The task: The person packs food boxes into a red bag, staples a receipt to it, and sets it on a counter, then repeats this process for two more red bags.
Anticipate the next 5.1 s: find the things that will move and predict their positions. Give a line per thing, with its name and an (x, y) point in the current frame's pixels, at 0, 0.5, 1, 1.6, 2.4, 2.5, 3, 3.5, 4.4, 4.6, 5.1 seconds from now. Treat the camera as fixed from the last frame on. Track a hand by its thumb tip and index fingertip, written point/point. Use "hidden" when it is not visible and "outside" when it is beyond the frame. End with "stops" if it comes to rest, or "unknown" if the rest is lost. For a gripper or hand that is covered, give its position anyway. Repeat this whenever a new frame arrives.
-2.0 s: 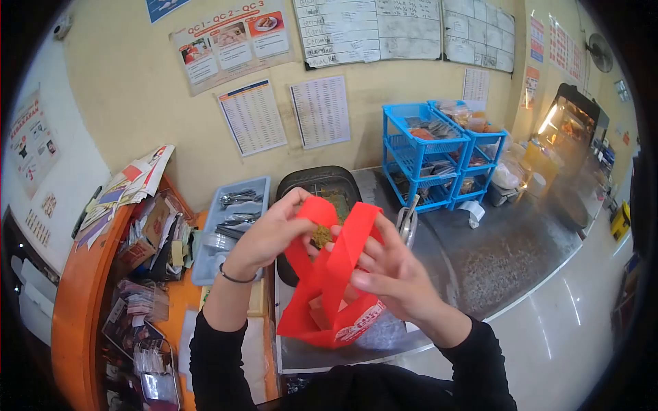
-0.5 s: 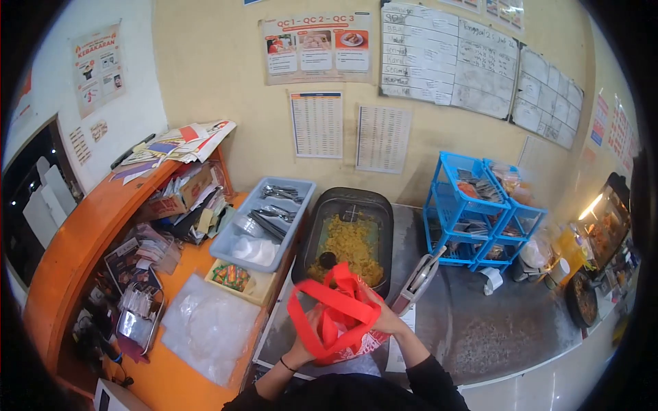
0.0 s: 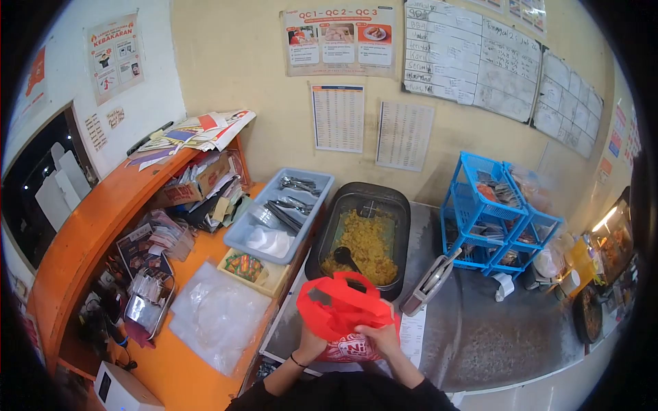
red tote bag: (347, 324) (351, 331) (357, 331) (356, 335) (355, 341) (353, 339) (356, 339) (367, 322) (359, 339) (356, 337) (354, 333)
left hand: (338, 328)/(331, 311) (353, 339)/(350, 314) (361, 342)/(368, 315) (369, 347)/(375, 327) (368, 349)/(373, 326) (367, 346)/(370, 325) (367, 347)/(374, 320) (371, 348)/(378, 321) (368, 347)/(372, 321) (367, 345)/(373, 329) (359, 346)/(358, 328)
right hand: (360, 322)/(374, 302) (356, 330)/(360, 320) (351, 333)/(349, 319) (412, 324)/(406, 317) (367, 333)/(358, 331) (372, 318)/(364, 313) (364, 328)/(363, 328) (336, 342)/(328, 334) (380, 306)/(375, 297) (350, 337)/(327, 325) (373, 344)/(363, 336)

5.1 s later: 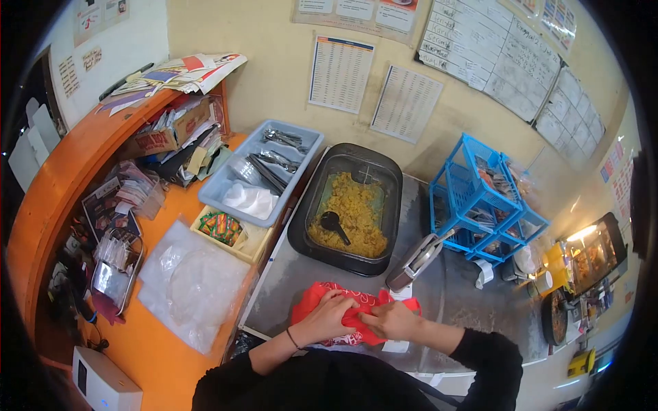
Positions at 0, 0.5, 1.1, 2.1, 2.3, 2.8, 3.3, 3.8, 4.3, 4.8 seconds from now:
red tote bag: (352, 313) (340, 308) (340, 311) (320, 303) (324, 299) (328, 299) (342, 312) (337, 312) (340, 306) (343, 307)
left hand: (356, 327)/(356, 308) (349, 322)/(352, 312) (353, 318)/(351, 309) (338, 323)/(340, 312) (338, 319)/(339, 312) (340, 314)/(341, 312) (332, 315)/(339, 307) (335, 310)/(344, 298) (331, 298)/(334, 288) (329, 298)/(332, 290)
right hand: (372, 326)/(362, 317) (356, 322)/(366, 314) (369, 299)/(361, 308) (252, 237)/(253, 237) (251, 236)/(253, 236) (251, 225)/(253, 226) (347, 271)/(342, 268) (358, 308)/(362, 306) (344, 310)/(340, 305) (345, 310)/(336, 302)

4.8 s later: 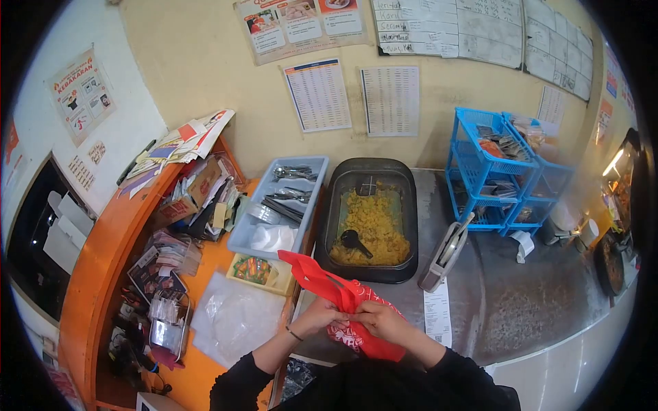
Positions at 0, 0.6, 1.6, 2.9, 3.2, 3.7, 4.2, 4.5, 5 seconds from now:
left hand: (348, 315)/(351, 306) (347, 317)/(350, 308) (345, 317)/(350, 309) (355, 329)/(359, 315) (353, 329)/(358, 319) (358, 328)/(360, 315) (362, 329)/(362, 313) stops
right hand: (362, 323)/(352, 318) (361, 323)/(353, 321) (358, 329)/(350, 324) (371, 324)/(374, 316) (368, 320)/(374, 316) (374, 322)/(371, 315) (368, 321)/(373, 315) (366, 318)/(373, 315) (372, 315)/(371, 309)

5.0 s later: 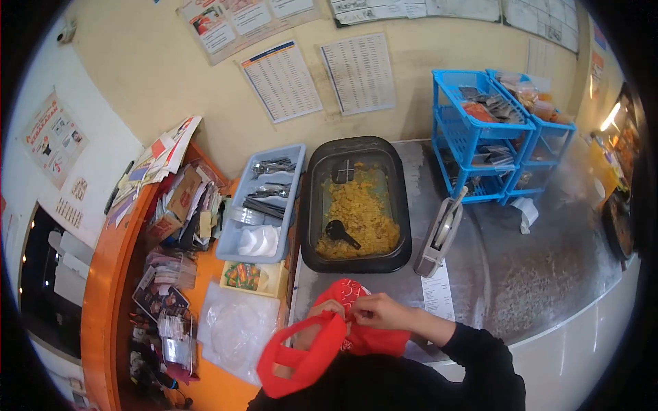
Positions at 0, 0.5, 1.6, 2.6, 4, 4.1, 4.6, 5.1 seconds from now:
red tote bag: (355, 324) (351, 321) (354, 316) (358, 312) (355, 305) stops
right hand: (358, 320)/(356, 314) (355, 327)/(350, 316) (367, 317)/(362, 307) (355, 326)/(350, 315) (358, 308)/(359, 317) (355, 307)/(357, 317) (357, 315)/(354, 318) (368, 292)/(366, 298)

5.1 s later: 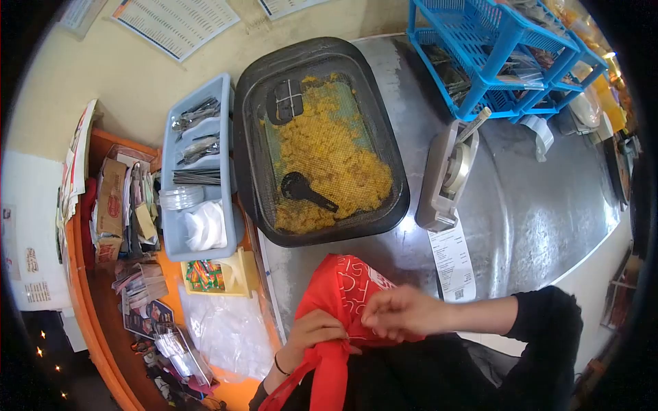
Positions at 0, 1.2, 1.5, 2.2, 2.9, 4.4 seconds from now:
red tote bag: (347, 303) (374, 342) (358, 356) (371, 373) (367, 366) (372, 353)
white paper receipt: (452, 259) (492, 329) (417, 349) (456, 326) (494, 319) (400, 379)
left hand: (332, 347)/(344, 332) (297, 347)/(295, 307) (333, 370)/(320, 355) (330, 369)/(326, 336) (366, 394)/(353, 388) (377, 382)/(360, 380)
right hand: (371, 321)/(370, 325) (493, 345)/(508, 322) (441, 374)/(438, 366) (472, 325)/(471, 309) (498, 326)/(505, 314) (397, 370)/(397, 363)

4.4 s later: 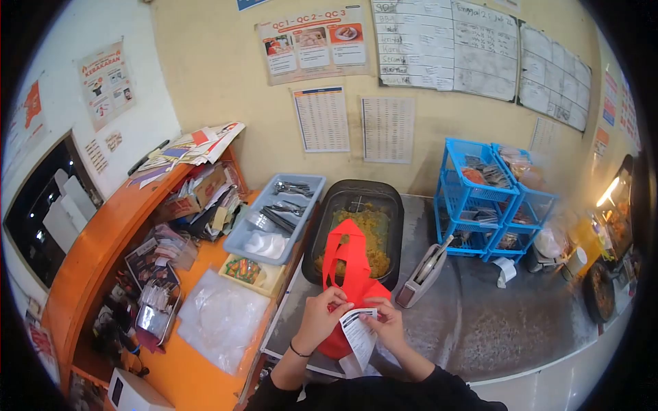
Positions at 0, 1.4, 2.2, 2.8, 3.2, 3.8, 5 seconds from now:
red tote bag: (350, 308) (357, 312) (353, 315) (347, 321) (346, 322) (397, 333) (408, 319)
white paper receipt: (359, 335) (377, 335) (378, 306) (379, 314) (390, 312) (430, 395) (402, 362)
left hand: (352, 305)/(344, 300) (353, 322)/(344, 312) (356, 337)/(344, 323) (261, 337)/(265, 332) (310, 331)/(302, 308) (389, 370)/(392, 364) (422, 349)/(418, 335)
right hand: (361, 317)/(363, 311) (370, 321)/(368, 306) (377, 278)/(380, 274) (377, 283)/(383, 280) (396, 287)/(399, 285) (446, 382)/(447, 384) (422, 340)/(425, 337)

